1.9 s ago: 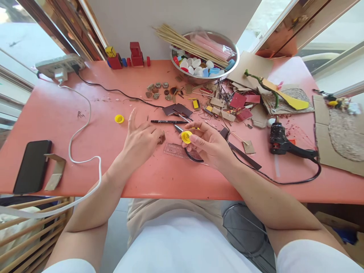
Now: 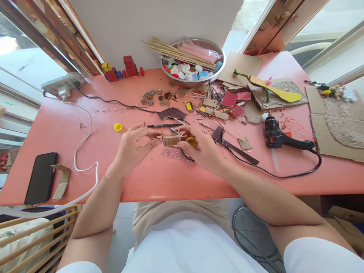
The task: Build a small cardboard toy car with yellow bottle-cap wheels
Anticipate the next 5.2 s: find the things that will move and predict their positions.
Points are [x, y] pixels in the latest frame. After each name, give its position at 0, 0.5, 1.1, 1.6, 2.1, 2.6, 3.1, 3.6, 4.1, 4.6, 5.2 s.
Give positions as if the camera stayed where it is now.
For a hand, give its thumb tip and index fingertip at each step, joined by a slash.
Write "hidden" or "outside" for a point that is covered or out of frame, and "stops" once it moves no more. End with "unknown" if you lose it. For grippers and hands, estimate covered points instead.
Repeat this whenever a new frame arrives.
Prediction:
yellow bottle cap: [191, 141] [191, 141] [186, 145] [185, 138] [181, 139] [177, 138] [175, 138] [175, 139] [174, 141] stops
cardboard car body with axles: [171, 138] [171, 137] [172, 142] [163, 142] [169, 143] [168, 141] [167, 141] [167, 141] [165, 145] stops
left hand: [159, 137]/[159, 136] [155, 134]/[154, 133] [166, 140]/[170, 145] [161, 139]/[163, 147] [164, 140]/[168, 149] [163, 139]/[165, 149] [160, 137]/[165, 147] [158, 138]/[163, 147] [160, 140]/[162, 148] stops
right hand: [175, 141]/[173, 133] [175, 141]/[172, 133] [171, 148]/[166, 140] [182, 135]/[170, 135] [176, 136]/[165, 135] [174, 137]/[173, 134] [178, 139]/[174, 132] [177, 142]/[174, 133] [170, 145]/[168, 142] [167, 149]/[170, 143] [169, 149]/[171, 144]

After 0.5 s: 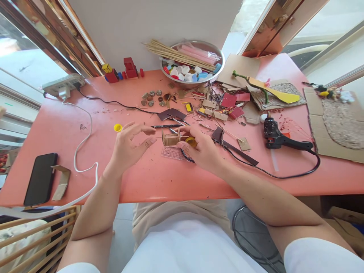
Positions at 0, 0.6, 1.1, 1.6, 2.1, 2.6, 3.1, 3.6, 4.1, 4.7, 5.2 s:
yellow bottle cap: [191, 142] [186, 146] [184, 139] [180, 140] [177, 138] [175, 139] [174, 139] stops
cardboard car body with axles: [171, 138] [171, 143] [163, 143] [169, 144] [168, 142] [167, 142] [167, 142] [165, 146] stops
left hand: [155, 134]/[154, 134] [166, 141]/[170, 146] [161, 140]/[163, 147] [164, 141]/[167, 150] [163, 139]/[165, 150] [160, 138]/[165, 148] [158, 139]/[163, 148] [160, 141]/[162, 149] stops
right hand: [174, 142]/[172, 134] [170, 149]/[166, 141] [182, 136]/[170, 136] [176, 137]/[165, 136] [174, 138]/[173, 135] [178, 140]/[174, 132] [177, 143]/[173, 133] [169, 146]/[168, 143] [167, 150]/[169, 144] stops

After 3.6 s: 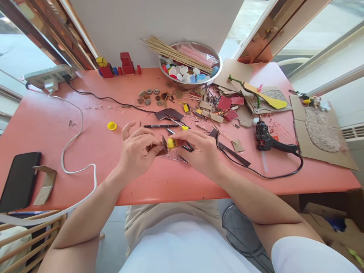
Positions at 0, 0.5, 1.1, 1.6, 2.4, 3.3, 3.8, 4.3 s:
yellow bottle cap: [171, 143] [173, 144] [173, 144] [172, 143] [172, 143] [170, 143] [170, 143] [153, 134]
cardboard car body with axles: [162, 146] [161, 147] [161, 146] [160, 145] [160, 145] [161, 145] [161, 146] [151, 141]
left hand: [157, 141]/[159, 149] [157, 142]/[157, 151] [157, 142]/[157, 150] [157, 141]/[156, 149] [157, 140]/[156, 149] [158, 142]/[156, 150] [158, 141]/[157, 150] [155, 140]/[150, 138]
right hand: [167, 147]/[166, 143] [165, 150]/[167, 144] [168, 150]/[169, 146] [165, 148]/[167, 144] [166, 147]/[166, 144] [164, 147]/[165, 145] [165, 146]/[164, 144] [180, 140]/[175, 129]

